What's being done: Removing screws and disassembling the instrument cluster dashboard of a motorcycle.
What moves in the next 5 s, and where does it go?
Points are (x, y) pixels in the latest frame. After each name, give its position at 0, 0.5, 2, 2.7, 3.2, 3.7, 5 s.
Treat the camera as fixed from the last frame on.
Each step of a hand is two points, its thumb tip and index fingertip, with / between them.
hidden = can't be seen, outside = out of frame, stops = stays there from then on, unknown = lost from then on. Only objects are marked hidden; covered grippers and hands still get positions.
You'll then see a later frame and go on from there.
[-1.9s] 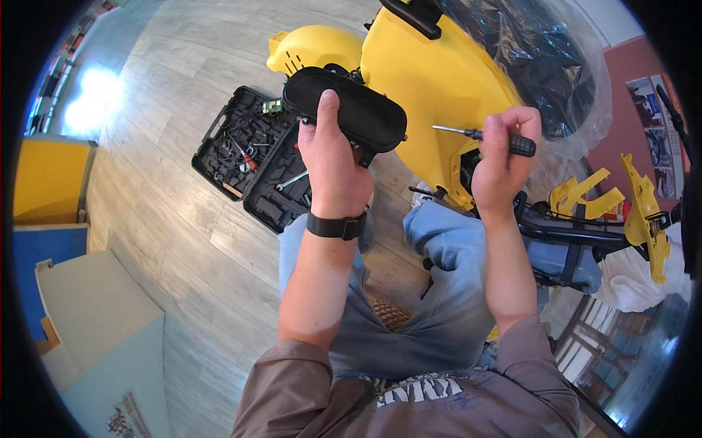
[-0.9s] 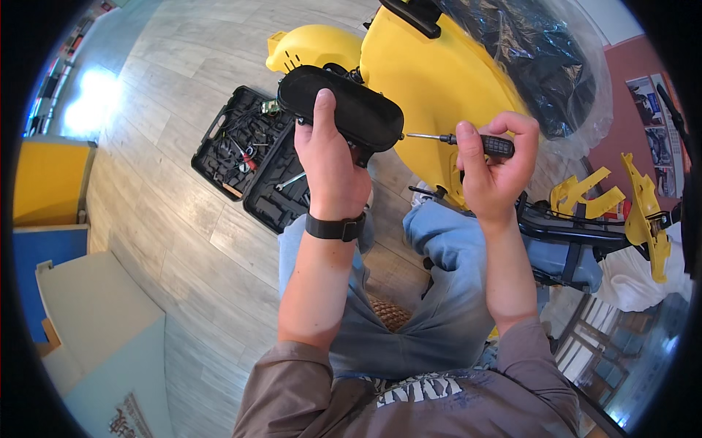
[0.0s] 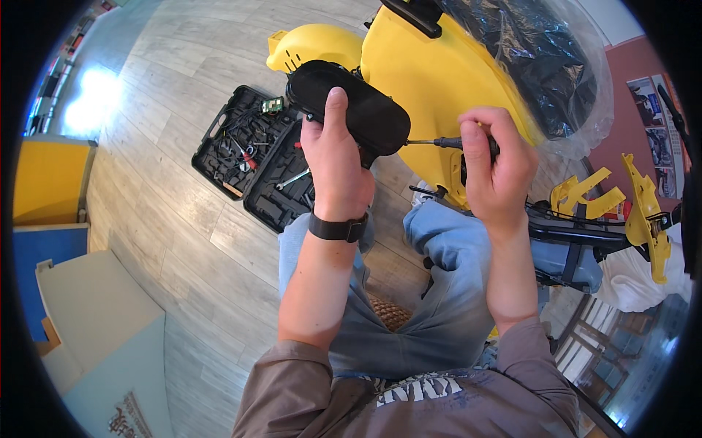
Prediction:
black oval instrument cluster: (349, 111) (352, 112) (346, 111) (303, 147) (313, 176) (324, 179) (303, 200)
dark tinted oval cover: (350, 106) (353, 108) (348, 107) (300, 142) (313, 171) (323, 173) (330, 164)
left hand: (336, 88)/(336, 83) (340, 90)/(340, 83) (333, 91)/(335, 85) (273, 129)/(303, 119) (296, 178)/(322, 168) (297, 187)/(328, 169) (271, 210)/(300, 190)
right hand: (454, 128)/(468, 118) (454, 139)/(474, 127) (408, 145)/(421, 150) (331, 135)/(344, 116) (321, 190)/(324, 162) (328, 185)/(328, 159) (331, 171)/(336, 160)

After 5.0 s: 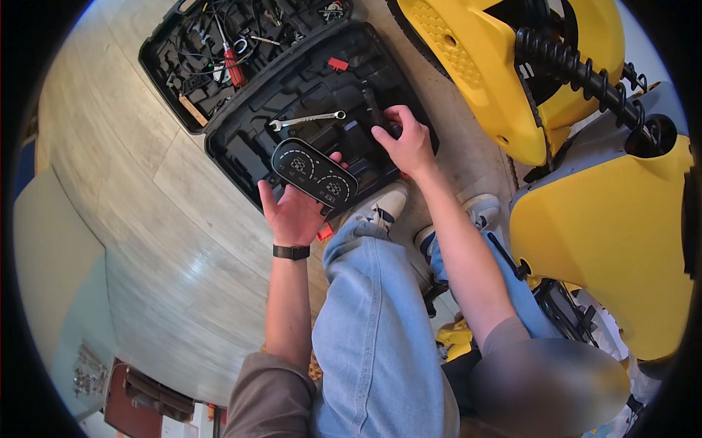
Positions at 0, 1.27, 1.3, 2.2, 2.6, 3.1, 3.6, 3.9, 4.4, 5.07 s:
black oval instrument cluster: (315, 173) (323, 175) (323, 175) (330, 175) (325, 182) (315, 183) (216, 217) hidden hidden (617, 381)
dark tinted oval cover: (375, 114) (385, 120) (385, 120) (396, 122) (428, 138) (436, 154) (391, 219) outside (616, 423) (619, 396)
left hand: (253, 179)/(312, 147) (268, 178)/(319, 149) (268, 178)/(320, 149) (275, 177)/(325, 150) (278, 184)/(324, 158) (270, 188)/(310, 157) (146, 234)/(193, 162) unknown
right hand: (374, 128)/(388, 110) (398, 117)/(400, 105) (398, 116)/(402, 104) (402, 119)/(407, 109) (435, 147)/(412, 134) (444, 178)/(424, 141) (428, 228)/(375, 190) unknown

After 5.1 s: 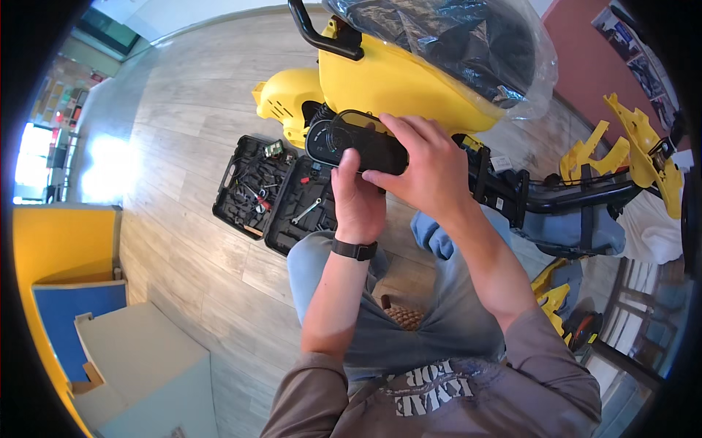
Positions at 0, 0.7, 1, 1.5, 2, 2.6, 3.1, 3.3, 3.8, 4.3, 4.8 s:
black oval instrument cluster: (349, 147) (310, 152) (313, 152) (323, 147) (321, 148) (324, 148) (323, 148) (323, 150) (345, 139) (347, 145) (344, 148)
dark tinted oval cover: (371, 141) (326, 144) (330, 144) (323, 141) (322, 144) (325, 143) (324, 144) (324, 145) (344, 131) (345, 138) (343, 141)
left hand: (334, 151)/(359, 126) (291, 149)/(307, 126) (295, 147)/(315, 126) (290, 149)/(322, 123) (313, 143)/(326, 123) (321, 144)/(332, 125) (310, 145)/(324, 126) (311, 146)/(324, 130) (277, 156)/(309, 152) (296, 145)/(315, 153) (296, 148)/(315, 155)
right hand: (374, 174)/(386, 120) (368, 166)/(376, 111) (362, 173)/(362, 116) (353, 172)/(357, 118) unknown

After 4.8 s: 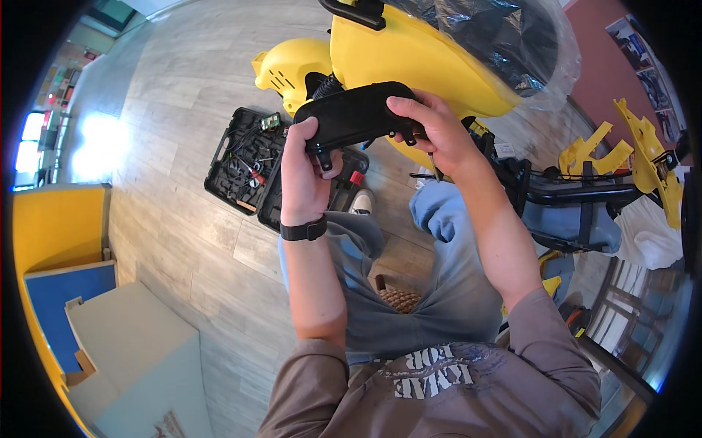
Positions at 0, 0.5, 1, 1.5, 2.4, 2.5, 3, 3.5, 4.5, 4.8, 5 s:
black oval instrument cluster: (356, 120) (360, 123) (346, 120) (350, 120) (356, 123) (358, 124) (380, 132) (374, 135) (365, 128) (358, 140) (345, 138)
dark tinted oval cover: (355, 113) (359, 116) (346, 112) (349, 112) (355, 116) (358, 117) (378, 126) (373, 129) (365, 122) (357, 128) (345, 128)
left hand: (304, 118)/(324, 126) (305, 119)/(324, 125) (297, 118)/(316, 133) (300, 117)/(320, 128) (297, 120)/(315, 133) (300, 122)/(316, 133) (339, 138)/(357, 150) (334, 142)/(350, 147) (366, 130)/(365, 162) (357, 127)/(365, 149) (344, 124)/(341, 160)
right hand: (389, 100)/(387, 101) (396, 95)/(393, 105) (378, 99)/(375, 128) (379, 101)/(375, 119) (400, 84)/(386, 106) (400, 84)/(390, 107) (421, 96)/(412, 104) (415, 102)/(411, 102) (392, 115)/(391, 129) (377, 119)/(379, 132) (373, 99)/(378, 115)

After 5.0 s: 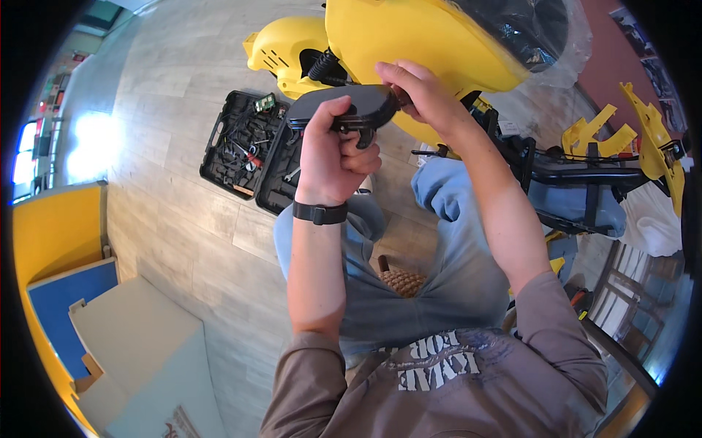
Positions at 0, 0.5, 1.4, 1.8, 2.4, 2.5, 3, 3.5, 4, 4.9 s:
black oval instrument cluster: (343, 114) (343, 113) (354, 115) (358, 103) (375, 82) (374, 88) (377, 100) (368, 94) (348, 105) (322, 117)
dark tinted oval cover: (343, 103) (341, 106) (353, 108) (358, 94) (375, 73) (373, 79) (375, 89) (368, 83) (346, 91) (316, 106)
left hand: (342, 98)/(339, 137) (318, 96)/(323, 132) (324, 95)/(339, 129) (304, 87)/(334, 137) (336, 100)/(292, 99) (345, 99)/(305, 79) (349, 116)/(325, 104) (343, 99)/(268, 87) (315, 80)/(373, 81) (342, 94)/(362, 95)
right hand: (372, 71)/(377, 89) (361, 111)/(349, 83) (360, 123)/(352, 97) (370, 112)/(368, 87) (410, 87)/(415, 55) (415, 93)/(419, 59) (415, 109)/(416, 68) (402, 101)/(407, 69) (386, 113)/(387, 87) (368, 118)/(358, 106)

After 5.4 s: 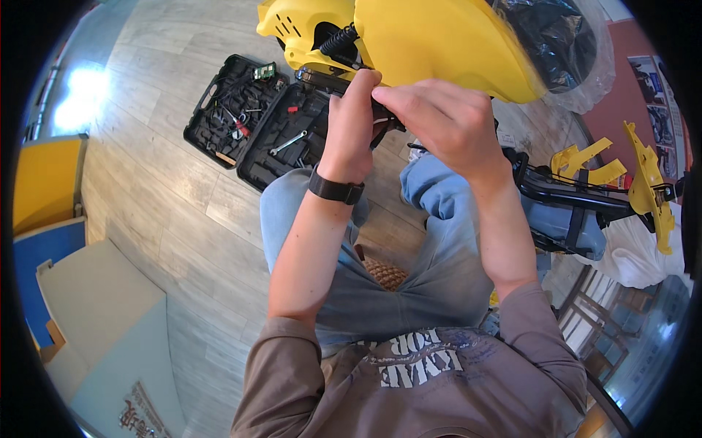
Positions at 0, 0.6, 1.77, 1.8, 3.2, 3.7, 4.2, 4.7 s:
black oval instrument cluster: (335, 87) (339, 89) (347, 88) (347, 88) (342, 76) (359, 82) (355, 80) (376, 89)
dark tinted oval cover: (335, 78) (341, 80) (349, 78) (349, 78) (340, 61) (359, 66) (357, 74) (378, 84)
left hand: (371, 71)/(386, 81) (376, 73)/(394, 86) (389, 70)/(392, 76) (387, 70)/(392, 76) (367, 69)/(379, 64) (345, 55)/(363, 74) (318, 63)/(344, 53) (340, 66)/(364, 58)
right hand: (400, 106)/(385, 96) (398, 113)/(386, 103) (403, 111)/(399, 98) (403, 111)/(398, 99) (403, 92)/(396, 79) (403, 95)/(395, 71) (445, 61)/(441, 61) (418, 78)/(404, 99)

